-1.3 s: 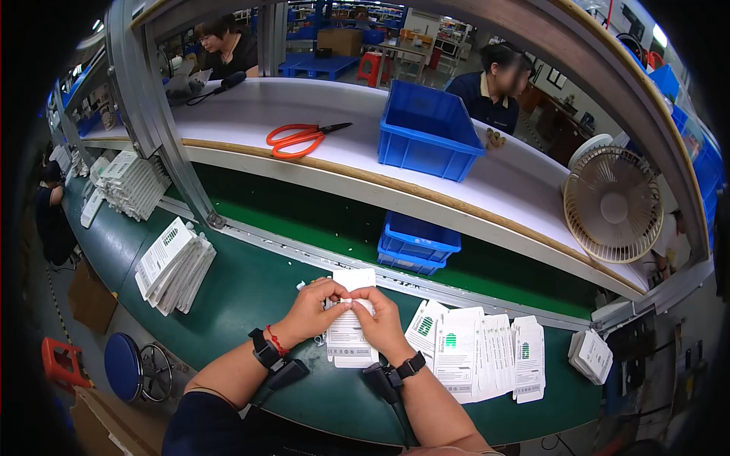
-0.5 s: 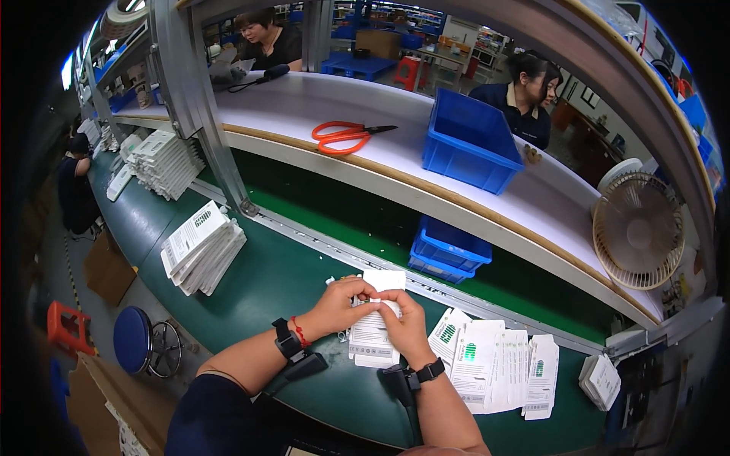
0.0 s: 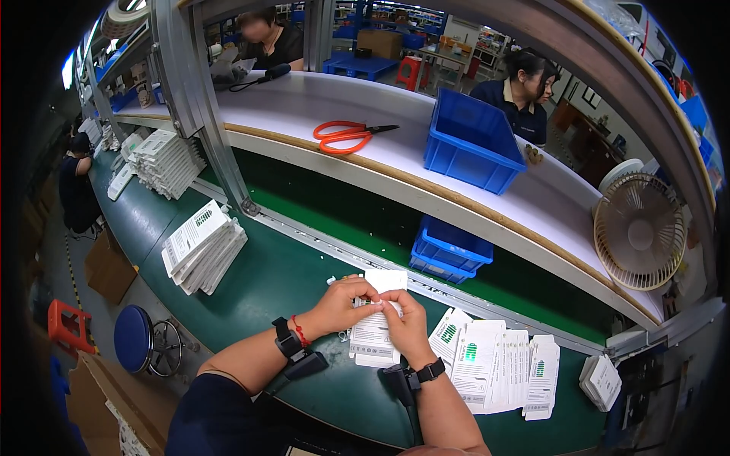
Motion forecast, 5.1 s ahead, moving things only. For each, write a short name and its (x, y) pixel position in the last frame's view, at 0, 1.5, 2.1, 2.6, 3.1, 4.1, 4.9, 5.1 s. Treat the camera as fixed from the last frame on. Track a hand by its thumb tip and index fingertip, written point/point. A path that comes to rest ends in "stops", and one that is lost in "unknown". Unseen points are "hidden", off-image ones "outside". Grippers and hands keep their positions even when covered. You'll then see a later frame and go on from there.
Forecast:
small white plastic clip: (378, 301) (382, 291) hidden hidden (385, 290) (386, 288) (380, 289) (378, 289)
left hand: (380, 309)/(374, 302) (252, 379)/(251, 380) (298, 359)/(298, 352) (300, 336)/(301, 326) (294, 355)/(295, 345) (277, 397)/(264, 347) (306, 255)/(319, 246) (309, 255)/(322, 254)

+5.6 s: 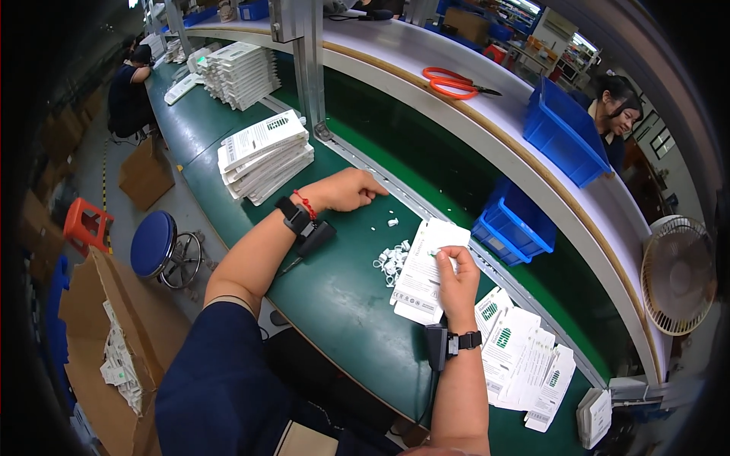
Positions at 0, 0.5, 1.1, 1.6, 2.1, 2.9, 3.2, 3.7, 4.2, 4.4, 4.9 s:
left hand: (366, 201)/(382, 196) (389, 215)/(394, 212) (430, 261)/(433, 251) (421, 262)/(427, 257) stops
right hand: (439, 253)/(439, 256) (440, 251)/(439, 253) (438, 256)/(437, 257) (428, 261)/(432, 259) stops

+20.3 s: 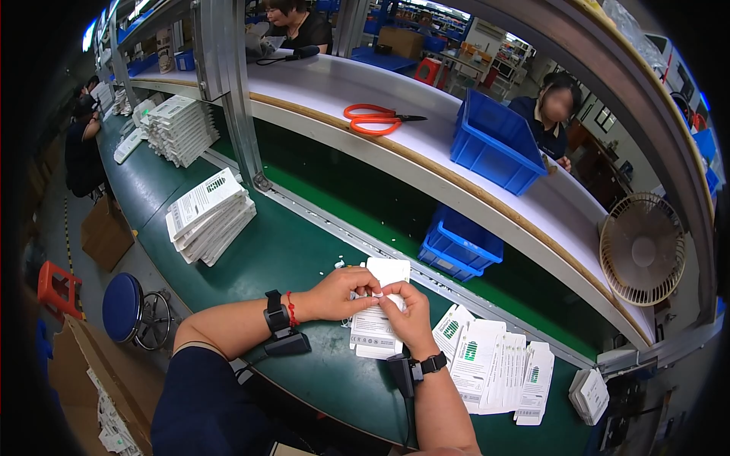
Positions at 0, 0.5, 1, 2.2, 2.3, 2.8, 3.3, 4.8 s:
small white plastic clip: (379, 295) (379, 295) (377, 292) (377, 293) (377, 292) (378, 291) (377, 292) (363, 284)
right hand: (381, 300)/(383, 296) (381, 300)/(383, 297) (380, 297)/(382, 295) (380, 300)/(383, 295) (381, 299)/(383, 295) (382, 297)/(384, 294) (380, 294)/(380, 293) (368, 291)/(369, 286)

